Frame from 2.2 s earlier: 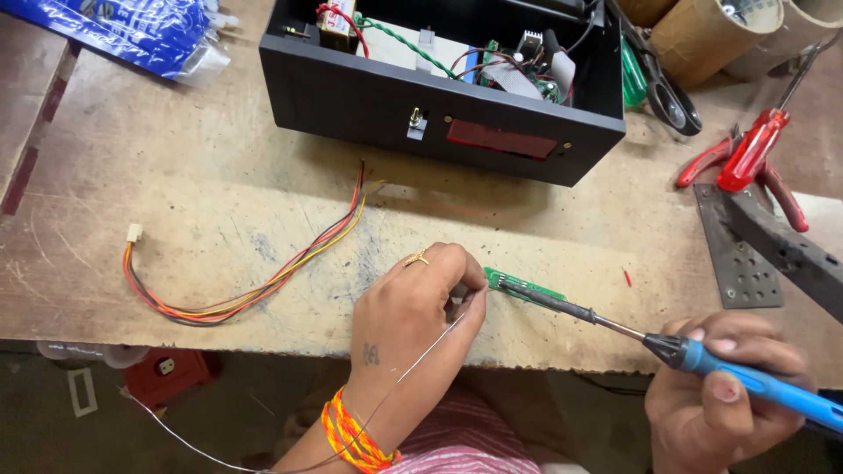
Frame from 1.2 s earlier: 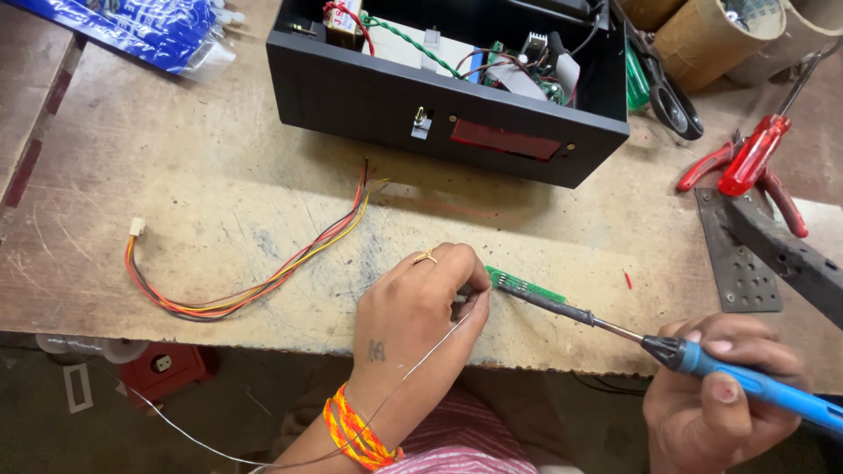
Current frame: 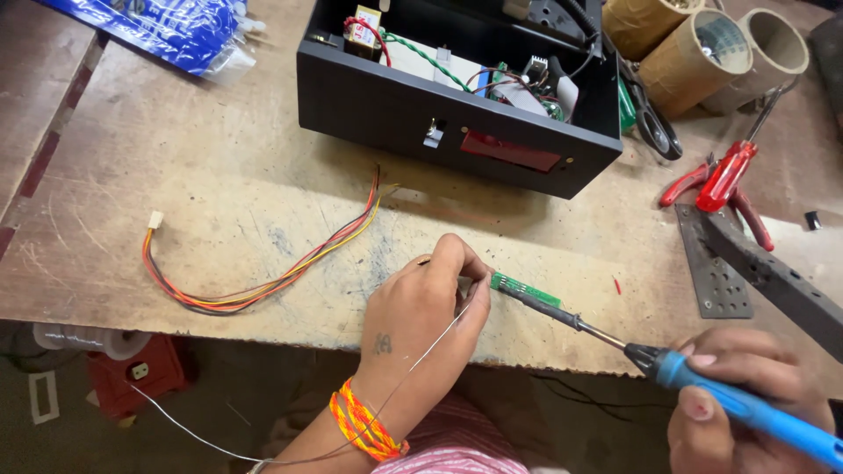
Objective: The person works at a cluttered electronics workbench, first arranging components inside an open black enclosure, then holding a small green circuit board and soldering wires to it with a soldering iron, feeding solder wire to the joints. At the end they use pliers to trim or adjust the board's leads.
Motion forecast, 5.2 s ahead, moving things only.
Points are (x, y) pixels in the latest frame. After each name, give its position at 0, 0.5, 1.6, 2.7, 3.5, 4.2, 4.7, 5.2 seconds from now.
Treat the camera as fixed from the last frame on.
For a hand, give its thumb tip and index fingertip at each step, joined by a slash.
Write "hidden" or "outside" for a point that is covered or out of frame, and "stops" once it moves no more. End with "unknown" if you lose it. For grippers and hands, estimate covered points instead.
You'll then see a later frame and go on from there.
blue-handled soldering iron: (665, 366) hidden outside outside stops
red, yellow and black wire harness with white connector: (258, 294) (258, 294) (219, 306) (333, 349) (305, 303) (303, 343) (324, 376) (330, 396)
red-handled cutting pliers: (714, 184) (714, 184) (714, 184) (714, 184) (626, 216) (622, 230) (659, 399) (621, 401)
red-handled screwdriver: (739, 158) (739, 158) (739, 158) (739, 158) (736, 155) (807, 171) stops
left hand: (487, 284)/(470, 274) (504, 295)/(490, 287) (379, 229)/(356, 211) (539, 401)/(529, 360) (518, 333)/(533, 307) (529, 334)/(551, 301) (570, 396)/(582, 365) (577, 429)/(587, 398)

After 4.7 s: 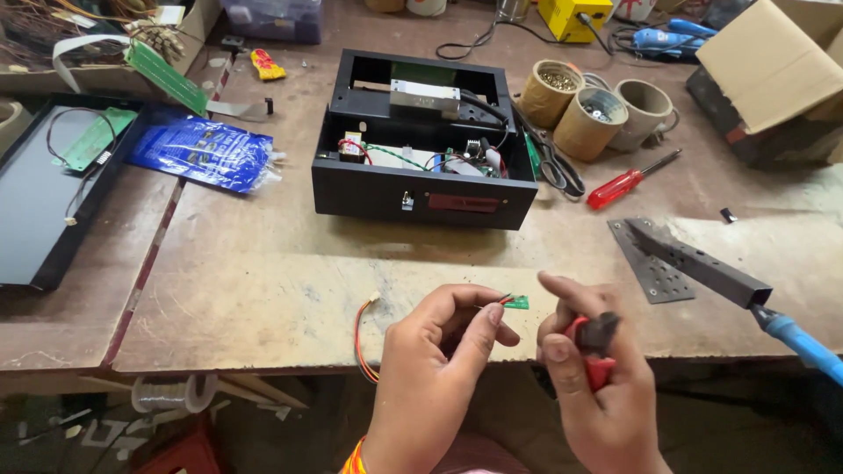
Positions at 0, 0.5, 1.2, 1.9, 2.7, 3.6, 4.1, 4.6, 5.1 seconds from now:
red, yellow and black wire harness with white connector: (360, 355) (367, 365) (371, 369) (371, 402) (379, 400) (397, 404) (383, 409) (437, 473) (376, 473)
red-handled cutting pliers: (593, 345) (574, 357) (552, 371) (558, 428) (576, 447) (595, 437) (582, 448) outside (625, 450)
left hand: (494, 315)/(503, 303) (499, 329)/(507, 318) (510, 350)/(513, 334) (521, 403)/(514, 397) (512, 392)/(512, 382) (536, 415)/(532, 398) (523, 429)/(516, 418) outside (378, 396)/(373, 399)
right hand: (552, 337)/(557, 282) (528, 351)/(532, 287) (514, 382)/(510, 302) (535, 434)/(516, 392) (533, 465)/(526, 404) (546, 449)/(553, 386) (546, 460)/(542, 401) outside (569, 418)/(584, 415)

